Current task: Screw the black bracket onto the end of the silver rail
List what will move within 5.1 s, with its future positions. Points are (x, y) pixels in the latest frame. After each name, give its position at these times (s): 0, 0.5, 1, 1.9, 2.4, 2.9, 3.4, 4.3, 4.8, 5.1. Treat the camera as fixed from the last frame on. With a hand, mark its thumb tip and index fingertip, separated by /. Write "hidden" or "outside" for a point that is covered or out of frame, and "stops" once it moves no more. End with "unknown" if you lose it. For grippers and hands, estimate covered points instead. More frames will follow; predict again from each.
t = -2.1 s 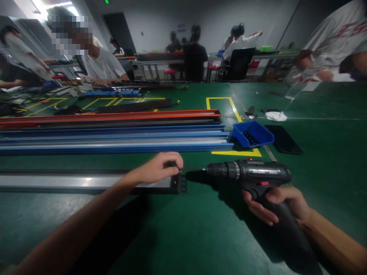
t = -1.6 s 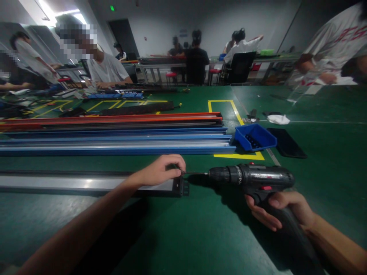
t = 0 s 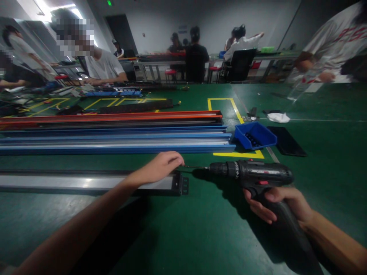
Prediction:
left hand: (182, 158)/(184, 166) (183, 166)/(182, 172) (184, 165)/(186, 169) (183, 169)/(185, 173) (183, 170)/(184, 176) (184, 170)/(182, 177) stops
right hand: (271, 198)/(248, 197) (266, 196)/(247, 197) (267, 197)/(248, 198) (267, 199)/(247, 200) (264, 200)/(246, 201) (263, 199)/(246, 200) (262, 198)/(244, 200) (257, 195)/(247, 202) stops

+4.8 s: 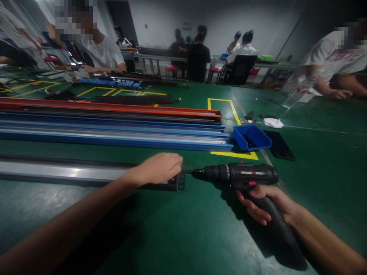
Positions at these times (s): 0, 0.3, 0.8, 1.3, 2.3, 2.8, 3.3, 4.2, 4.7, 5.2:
left hand: (181, 165)/(177, 172) (181, 165)/(177, 171) (178, 162)/(174, 167) stops
right hand: (251, 193)/(242, 200) (250, 193)/(242, 200) (255, 197)/(235, 196) (253, 199)/(237, 197) (248, 192)/(243, 204) (249, 195)/(245, 203) (249, 194)/(241, 200) (249, 192)/(239, 199) (249, 190)/(238, 196) (248, 190)/(238, 195)

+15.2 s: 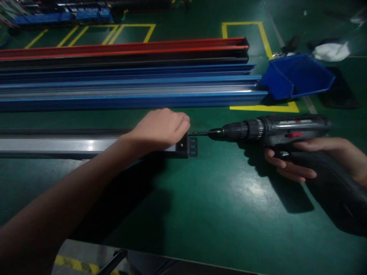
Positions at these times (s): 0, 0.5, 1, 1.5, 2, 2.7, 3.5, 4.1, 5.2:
black cordless drill: (290, 136) (289, 136) (289, 136) (290, 135) (289, 135) (294, 135) (295, 139) stops
right hand: (294, 145)/(272, 150) (292, 146)/(271, 148) (293, 145)/(272, 150) (293, 144)/(271, 151) (295, 145)/(270, 151) (296, 147)/(273, 153) (300, 155)/(271, 159) (301, 155)/(270, 160) (297, 158)/(269, 157)

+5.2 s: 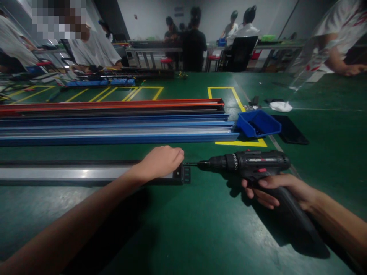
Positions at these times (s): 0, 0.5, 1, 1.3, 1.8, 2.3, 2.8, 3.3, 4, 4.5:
right hand: (261, 184)/(244, 184) (261, 183)/(245, 186) (261, 184)/(252, 193) (261, 184)/(254, 195) (262, 184)/(256, 195) (260, 183)/(256, 194) (260, 181)/(252, 195) (260, 181)/(252, 193) (259, 179)/(248, 186) (259, 178)/(248, 185)

